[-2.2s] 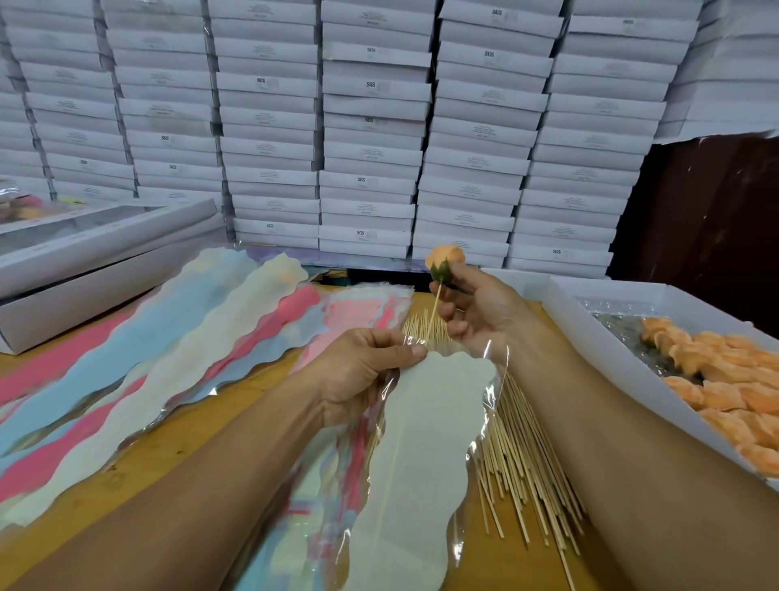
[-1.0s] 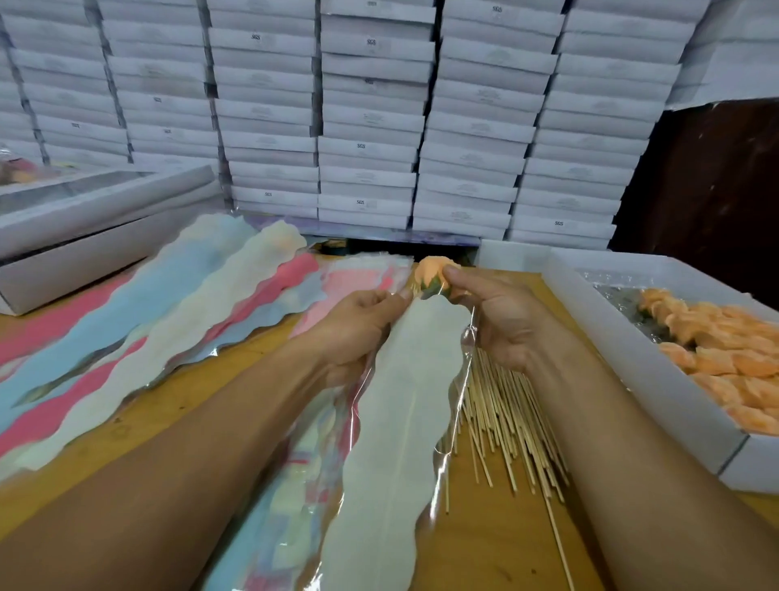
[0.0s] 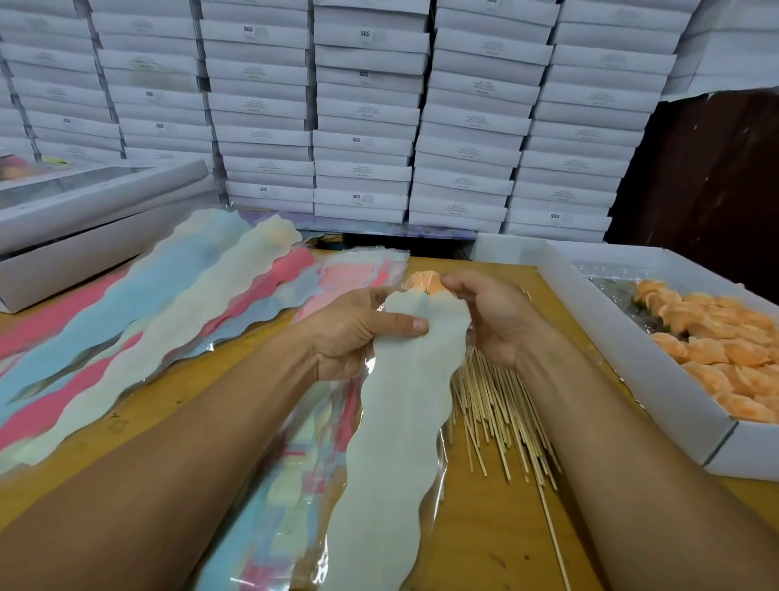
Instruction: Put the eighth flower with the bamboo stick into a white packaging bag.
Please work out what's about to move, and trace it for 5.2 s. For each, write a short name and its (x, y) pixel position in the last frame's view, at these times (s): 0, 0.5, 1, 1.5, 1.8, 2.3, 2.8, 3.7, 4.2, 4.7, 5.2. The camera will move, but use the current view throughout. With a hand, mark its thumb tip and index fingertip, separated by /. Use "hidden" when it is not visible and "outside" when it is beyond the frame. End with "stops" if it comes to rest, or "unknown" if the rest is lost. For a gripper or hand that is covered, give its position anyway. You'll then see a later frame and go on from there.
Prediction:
orange flower on a bamboo stick: (425, 286) (426, 293) (418, 304) (400, 320) (388, 314) (344, 280) (336, 254) (426, 238) (417, 216) (322, 178) (238, 212)
white wavy-edged packaging bag: (397, 426) (407, 416) (402, 416) (389, 424) (384, 425) (369, 401) (368, 391) (398, 348) (381, 340) (246, 290) (146, 312)
left hand: (426, 334)/(429, 310) (422, 310)/(436, 307) (417, 302)/(432, 314) (417, 305)/(422, 313) (394, 298)/(400, 294) (333, 268)/(335, 265) (325, 248)/(327, 256) (401, 277)/(387, 311) (400, 318)/(399, 327) (277, 282)/(270, 286) (180, 314)/(155, 311)
right hand: (438, 282)/(429, 289) (467, 243)/(421, 287) (451, 249)/(418, 293) (442, 251)/(394, 296) (439, 260)/(420, 309) (388, 413)/(411, 415) (377, 419)/(382, 432) (390, 355)/(403, 370) (385, 342)/(388, 355) (391, 330)/(386, 355) (388, 338)/(385, 360)

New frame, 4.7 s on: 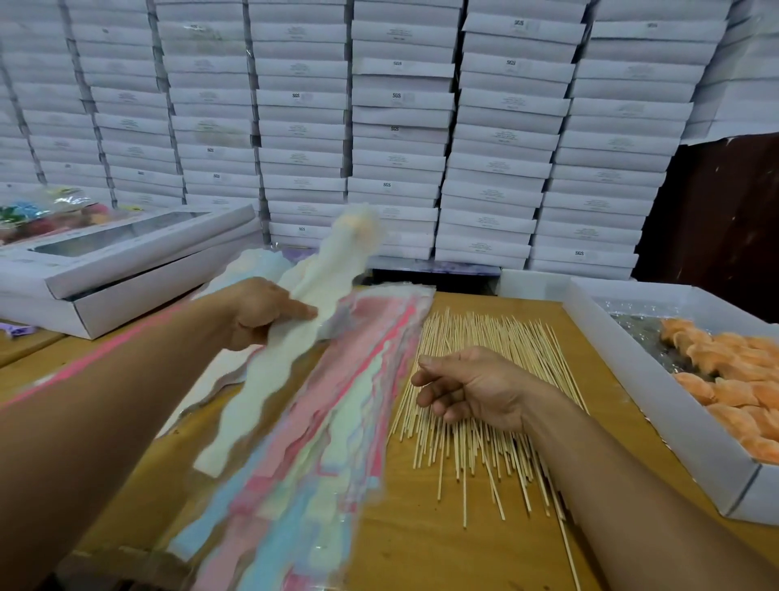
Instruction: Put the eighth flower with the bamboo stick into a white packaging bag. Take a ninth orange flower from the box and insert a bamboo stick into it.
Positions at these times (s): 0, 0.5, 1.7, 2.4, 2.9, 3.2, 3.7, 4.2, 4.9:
orange flower on a bamboo stick: (358, 225) (283, 253) (284, 260) stops
white wavy-edged packaging bag: (296, 327) (207, 341) (260, 311) stops
left hand: (316, 317)/(309, 319) (230, 343)/(208, 340) (332, 290)/(331, 286) (436, 325)/(431, 346) (436, 333)/(431, 351) stops
right hand: (417, 363)/(413, 386) (414, 370)/(411, 391) (432, 356)/(425, 369) (442, 345)/(449, 365) (446, 356)/(450, 372) stops

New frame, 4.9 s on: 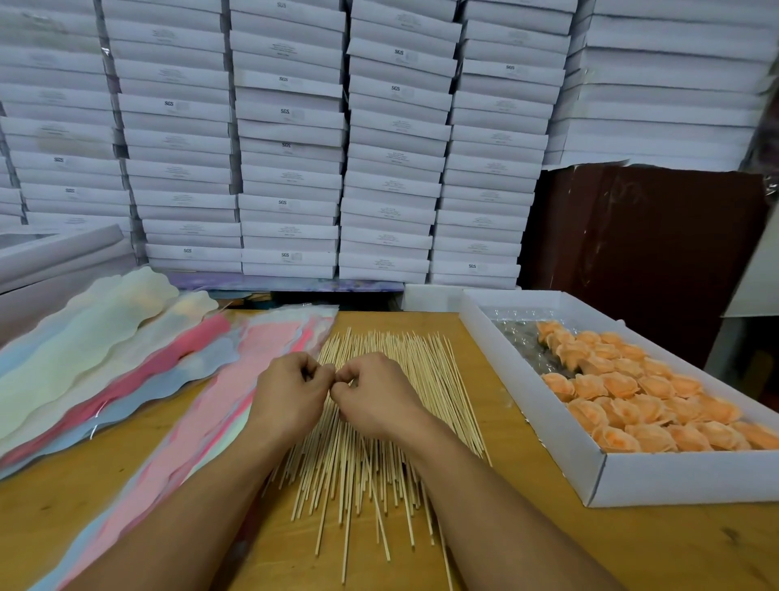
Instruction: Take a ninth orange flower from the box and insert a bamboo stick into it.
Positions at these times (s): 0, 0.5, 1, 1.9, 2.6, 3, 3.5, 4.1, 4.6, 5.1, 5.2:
orange flower head: hidden hidden hidden (575, 351) (584, 340) (534, 293) (383, 364) (328, 354) (312, 344) stops
left hand: (327, 362)/(323, 383) (339, 365)/(322, 389) (347, 363)/(328, 388) (348, 365)/(329, 390) (348, 366)/(329, 390) (357, 367)/(341, 382) (386, 392)/(377, 347) (337, 353)/(333, 356) (325, 343)/(324, 353) (324, 343)/(323, 350) (322, 342)/(312, 335)
right hand: (341, 385)/(338, 400) (374, 362)/(380, 375) (543, 326)/(552, 324) (575, 366)/(585, 344) (576, 336)/(599, 331) (526, 296)/(533, 304) (369, 370)/(389, 381) (375, 390)/(392, 399) (346, 391)/(366, 386) (372, 397)/(365, 397) (373, 397)/(365, 399)

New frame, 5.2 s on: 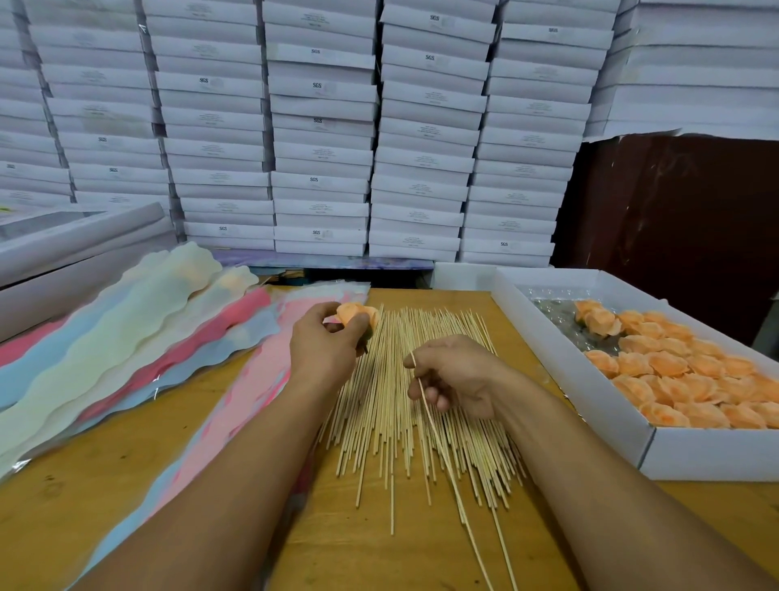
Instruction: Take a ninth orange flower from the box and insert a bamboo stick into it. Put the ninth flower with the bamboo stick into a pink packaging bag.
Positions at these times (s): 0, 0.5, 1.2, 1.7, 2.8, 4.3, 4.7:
orange flower head: (355, 318) (352, 316) (352, 312) (354, 314) (349, 319) (378, 314) (378, 315)
bamboo stick: (452, 469) (451, 464) (443, 468) (444, 469) (436, 469) (438, 456) (437, 457)
left hand: (363, 315)/(353, 308) (346, 303)/(349, 312) (346, 300)/(353, 309) (350, 301)/(349, 309) (352, 311)/(346, 313) (306, 332)/(284, 334) (307, 339)/(292, 343)
right hand: (413, 368)/(405, 370) (391, 382)/(381, 382) (391, 384)/(373, 377) (390, 384)/(372, 378) (385, 389)/(376, 398) (403, 378)/(396, 392) (403, 380)/(397, 394)

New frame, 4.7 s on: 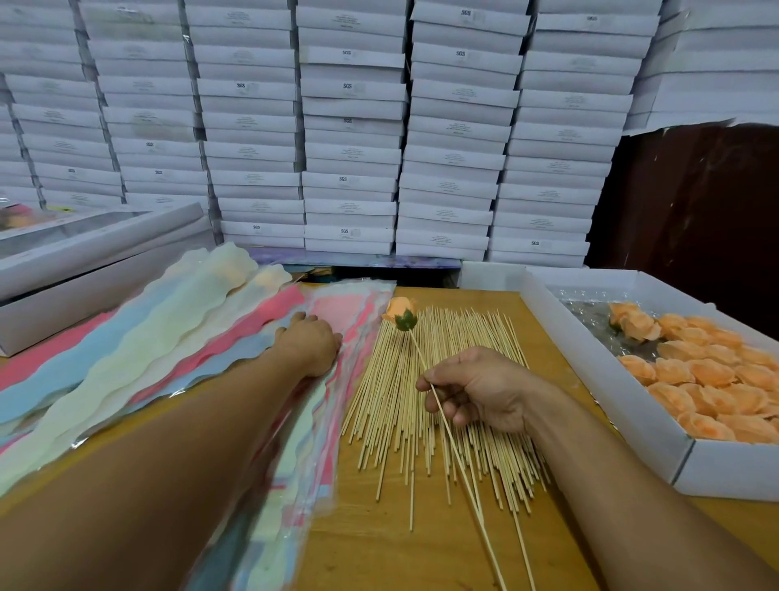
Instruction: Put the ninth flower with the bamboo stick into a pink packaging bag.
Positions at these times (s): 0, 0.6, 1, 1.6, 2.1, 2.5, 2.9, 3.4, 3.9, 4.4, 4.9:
orange flower head: (402, 313) (402, 312) (403, 311) (402, 311) (404, 311) (404, 311) (405, 311) (406, 309) (410, 305) (419, 298) (424, 294)
bamboo stick: (458, 457) (458, 455) (459, 454) (458, 454) (457, 455) (457, 452) (458, 454) (458, 454) (462, 451) (461, 444) (462, 436)
pink "LOVE YOU" packaging bag: (285, 397) (285, 397) (283, 398) (264, 374) (277, 407) (282, 417) (291, 415) (284, 425) (288, 429) (289, 435) (297, 442)
left hand: (333, 335)/(319, 339) (336, 328)/(318, 338) (320, 334)/(324, 331) (308, 313)/(300, 316) (350, 345)/(333, 354) (345, 343)/(340, 353) (355, 365)/(331, 350) (346, 358)/(345, 303) (414, 369)/(362, 334) (410, 420)/(380, 351) (389, 432)/(375, 368)
right hand: (426, 379)/(419, 392) (425, 378)/(418, 391) (426, 378)/(419, 390) (426, 378)/(419, 390) (426, 377)/(419, 388) (426, 377)/(419, 388) (427, 377)/(420, 388) (427, 375)/(420, 387) (432, 370)/(423, 382) (435, 362)/(427, 374) (437, 357)/(429, 369)

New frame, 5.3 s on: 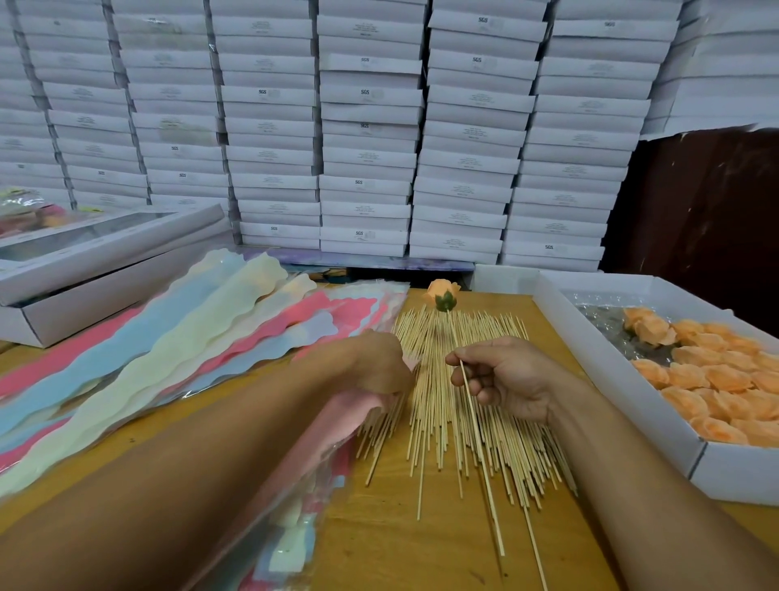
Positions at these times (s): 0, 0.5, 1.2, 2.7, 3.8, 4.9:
orange flower head: (443, 295) (443, 291) (423, 292) (504, 275) (477, 253) (503, 237)
bamboo stick: (476, 430) (475, 429) (483, 436) (443, 338) (454, 319) (443, 301)
pink "LOVE YOU" packaging bag: (323, 439) (344, 426) (334, 472) (369, 466) (367, 463) (362, 474)
left hand: (397, 382)/(389, 389) (409, 343)/(418, 345) (421, 344)/(428, 365) (414, 364)/(415, 362) (419, 368)/(427, 367) (419, 368)/(409, 360)
right hand: (453, 354)/(444, 365) (453, 352)/(443, 362) (445, 356)/(435, 369) (481, 288)/(473, 296) (466, 274)/(460, 278) (475, 262)/(469, 264)

